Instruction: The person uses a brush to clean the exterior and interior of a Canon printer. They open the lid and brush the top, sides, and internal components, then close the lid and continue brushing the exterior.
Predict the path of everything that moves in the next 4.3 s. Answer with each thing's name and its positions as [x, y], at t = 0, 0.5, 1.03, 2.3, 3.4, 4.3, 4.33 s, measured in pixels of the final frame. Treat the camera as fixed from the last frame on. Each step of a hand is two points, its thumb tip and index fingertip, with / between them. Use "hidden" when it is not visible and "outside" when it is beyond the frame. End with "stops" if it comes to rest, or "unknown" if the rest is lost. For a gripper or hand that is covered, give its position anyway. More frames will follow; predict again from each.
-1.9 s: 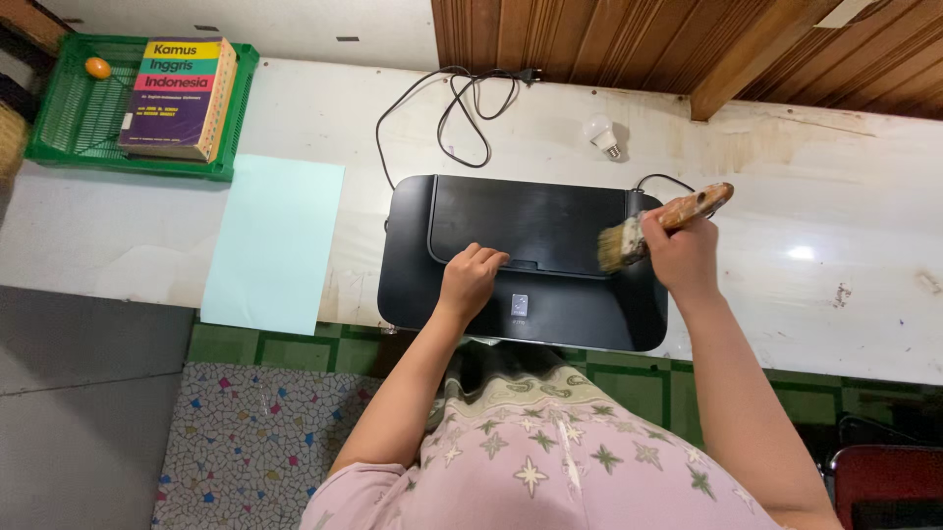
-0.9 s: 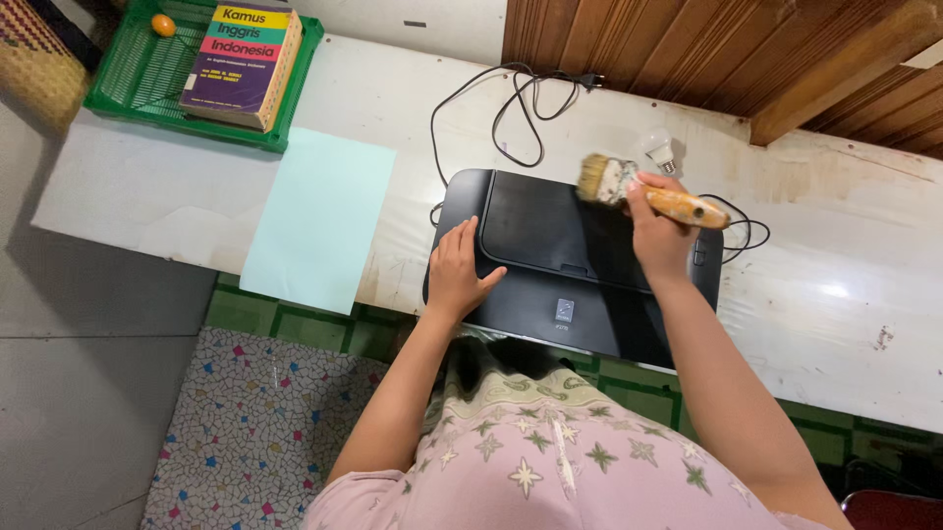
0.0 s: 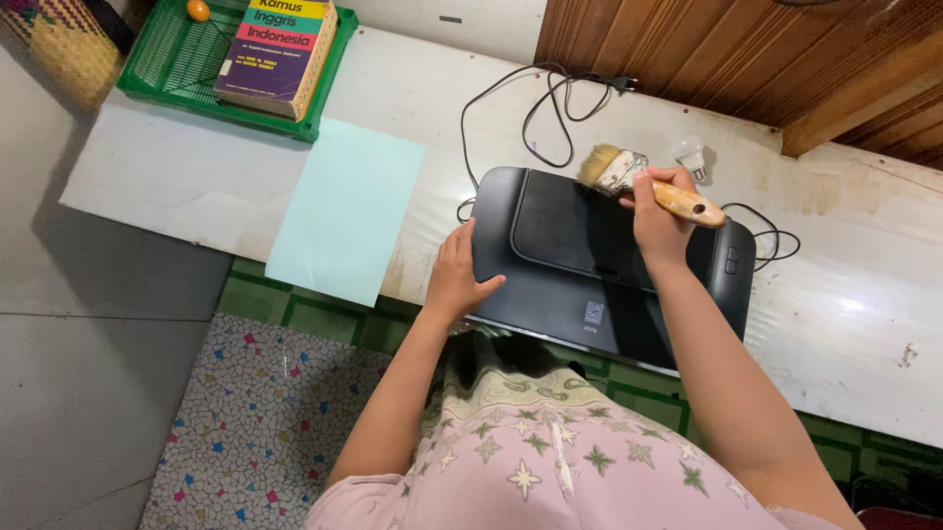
wooden-handled paintbrush: [648, 185] [554, 222] [568, 181] [521, 318] [690, 353] [785, 385] [792, 382]
left hand: [500, 280]/[470, 217] [487, 290]/[456, 224] [469, 299]/[445, 231] [441, 267]/[435, 230] [519, 335]/[488, 291] [587, 389]/[568, 345] [588, 389]/[568, 345]
right hand: [641, 172]/[647, 172] [540, 213]/[544, 214] [554, 171]/[560, 170] [503, 316]/[509, 316] [676, 343]/[677, 335] [773, 375]/[779, 370] [779, 373]/[785, 368]

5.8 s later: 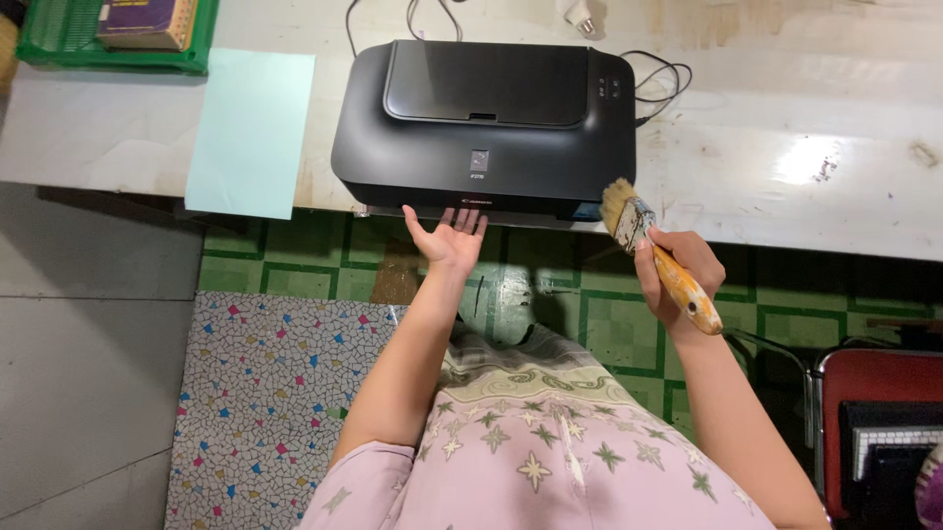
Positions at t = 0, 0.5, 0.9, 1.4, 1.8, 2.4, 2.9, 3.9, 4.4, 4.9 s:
wooden-handled paintbrush: [657, 255] [569, 238] [678, 212] [533, 200] [608, 186] [461, 171] [530, 157] [388, 147] [386, 145] [334, 109]
black Canon printer lid: [485, 128] [490, 125] [486, 115] [508, 99] [516, 97] [514, 100] [516, 102] [518, 92] [512, 94] [513, 102]
left hand: [405, 207]/[455, 203] [394, 205]/[457, 188] [379, 191]/[448, 166] [390, 177]/[469, 143] [381, 168]/[471, 145] [368, 160]/[468, 142] [375, 151]/[470, 140] [283, 136]/[343, 129] [269, 142]/[338, 135] [263, 159]/[349, 141]
right hand: [646, 239]/[652, 235] [558, 231]/[561, 224] [664, 186]/[669, 190] [516, 185]/[519, 180] [594, 159]/[600, 165] [445, 156]/[453, 159] [514, 125]/[525, 129] [365, 125]/[374, 128] [365, 126]/[377, 125] [300, 97]/[314, 90]

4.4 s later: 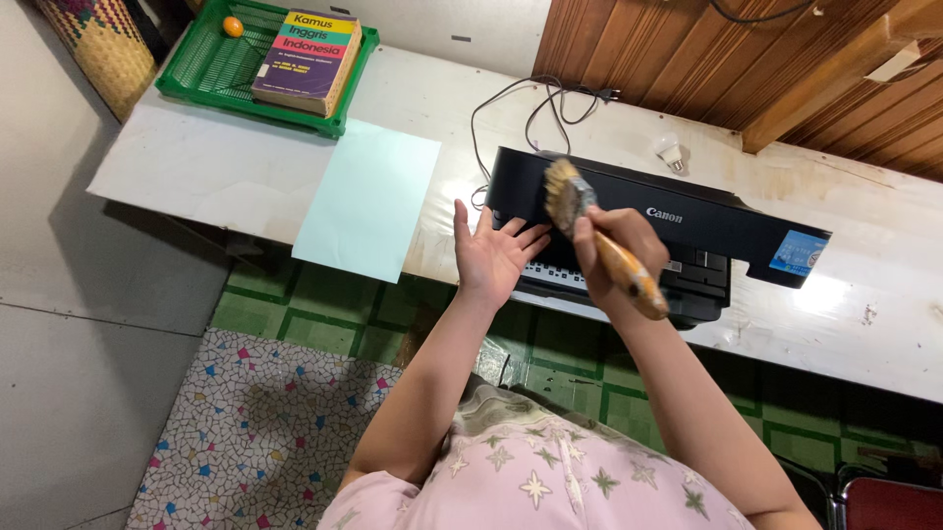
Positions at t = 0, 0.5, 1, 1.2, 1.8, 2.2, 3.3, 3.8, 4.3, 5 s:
wooden-handled paintbrush: [598, 237] [583, 202] [535, 213] [549, 211] [722, 240] [745, 259] [840, 301] [924, 338] [909, 353] outside
black Canon printer lid: [659, 213] [657, 220] [663, 218] [665, 221] [672, 197] [668, 208] [683, 212] [681, 227] [704, 243] [699, 233]
left hand: [454, 203]/[483, 206] [432, 214]/[491, 214] [430, 208]/[507, 200] [432, 205]/[513, 202] [465, 187]/[511, 172] [512, 196]/[528, 176] [563, 218]/[563, 192] [592, 236]/[594, 213] [664, 272]/[670, 239] [688, 278]/[675, 235]
right hand: [585, 218]/[593, 219] [556, 185]/[566, 182] [512, 203]/[522, 195] [525, 197]/[531, 187] [717, 214]/[721, 220] [736, 234]/[732, 238] [828, 282]/[833, 283] [922, 314]/[919, 318] [895, 337]/[894, 331] outside

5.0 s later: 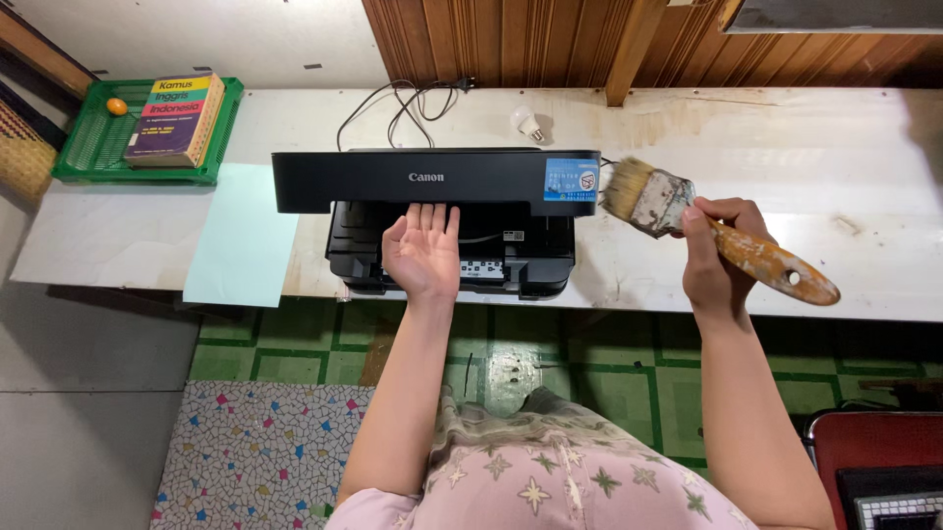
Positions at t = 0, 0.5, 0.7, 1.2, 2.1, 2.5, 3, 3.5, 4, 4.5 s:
wooden-handled paintbrush: [710, 231] [670, 203] [713, 184] [685, 173] [586, 190] [558, 183] [604, 183] [580, 196] [579, 201] [616, 198]
black Canon printer lid: [435, 178] [438, 152] [443, 133] [455, 81] [448, 60] [451, 63] [461, 79] stops
left hand: [400, 220]/[420, 186] [391, 195]/[420, 168] [388, 176]/[425, 148] [367, 107]/[436, 85] [361, 45]/[432, 38] [367, 68]/[432, 61] [417, 140]/[435, 135] [489, 235]/[487, 208] [494, 258]/[507, 229] [499, 265]/[516, 236]
right hand: [691, 210]/[700, 210] [653, 192]/[662, 192] [703, 171]/[711, 173] [675, 157]/[681, 163] [575, 178]/[584, 179] [547, 176]/[556, 173] [593, 173]/[596, 178] [577, 185]/[581, 188] [571, 191]/[578, 194] [610, 186]/[618, 183]

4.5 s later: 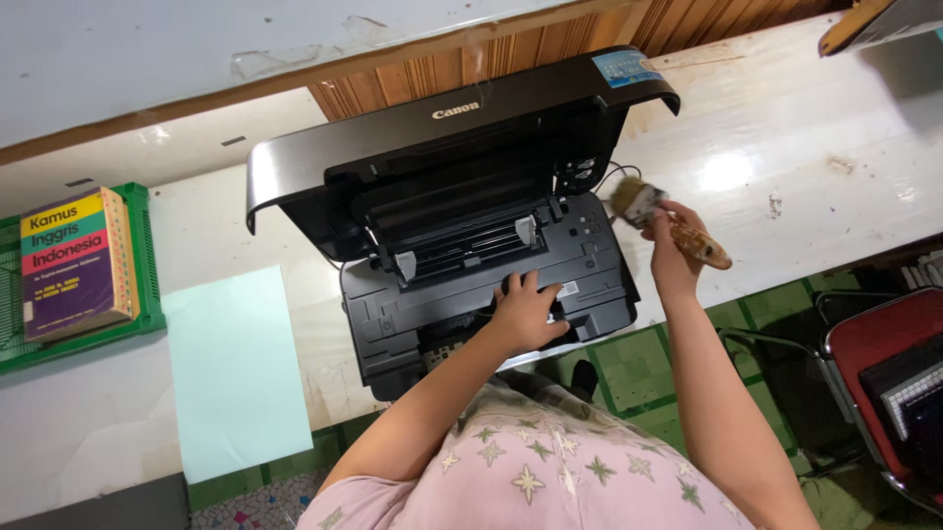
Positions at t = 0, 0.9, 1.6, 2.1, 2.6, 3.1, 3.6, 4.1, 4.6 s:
wooden-handled paintbrush: [667, 222] [681, 211] [665, 225] [681, 229] [699, 241] [695, 257] [656, 206] [673, 257] [654, 233]
left hand: [565, 331]/[561, 286] [584, 296]/[565, 252] [579, 307]/[568, 254] [580, 308]/[572, 254] [584, 313]/[573, 258] [584, 313]/[570, 258] [584, 311]/[562, 261] [581, 309]/[556, 260] [578, 306]/[553, 260]
right hand: [658, 212]/[662, 202] [658, 212]/[662, 215] [646, 225]/[657, 230] [662, 230]/[662, 231] [677, 243]/[679, 245] [677, 257]/[681, 259] [637, 204]/[637, 201] [656, 260]/[659, 262] [636, 233]/[636, 232]

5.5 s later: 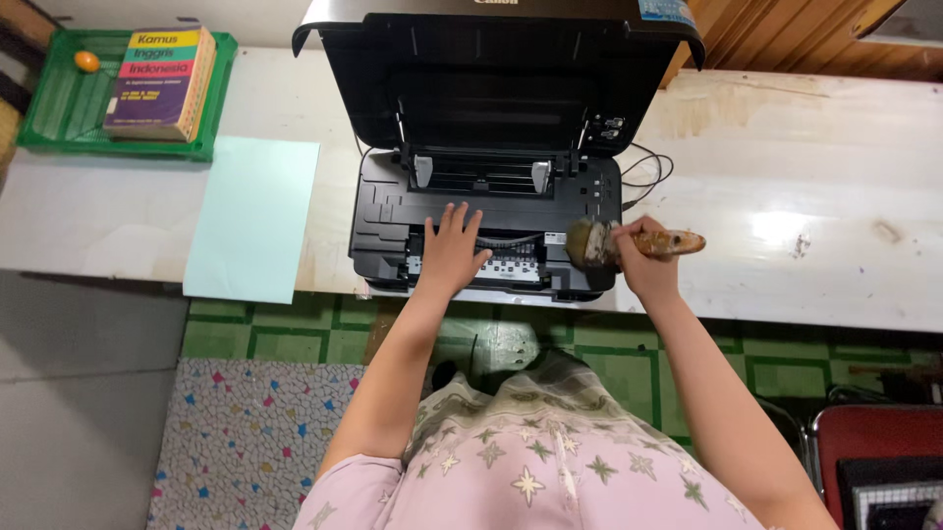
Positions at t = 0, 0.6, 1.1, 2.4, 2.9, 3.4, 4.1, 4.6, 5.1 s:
wooden-handled paintbrush: [631, 243] [598, 247] [604, 246] [648, 283] [615, 294] [618, 266] [616, 224] [507, 219] [475, 206]
left hand: [487, 253]/[477, 212] [465, 261]/[468, 214] [464, 264]/[464, 210] [476, 270]/[468, 212] [477, 271]/[469, 213] [477, 272]/[468, 212] [453, 264]/[432, 211] [416, 276]/[377, 227] [390, 285]/[349, 238]
right hand: [620, 235]/[628, 237] [589, 234]/[592, 240] [593, 233]/[597, 237] [642, 271]/[647, 276] [607, 283]/[614, 287] [610, 257]/[616, 256] [606, 213]/[609, 217] [492, 216]/[495, 211] [461, 197]/[466, 195]

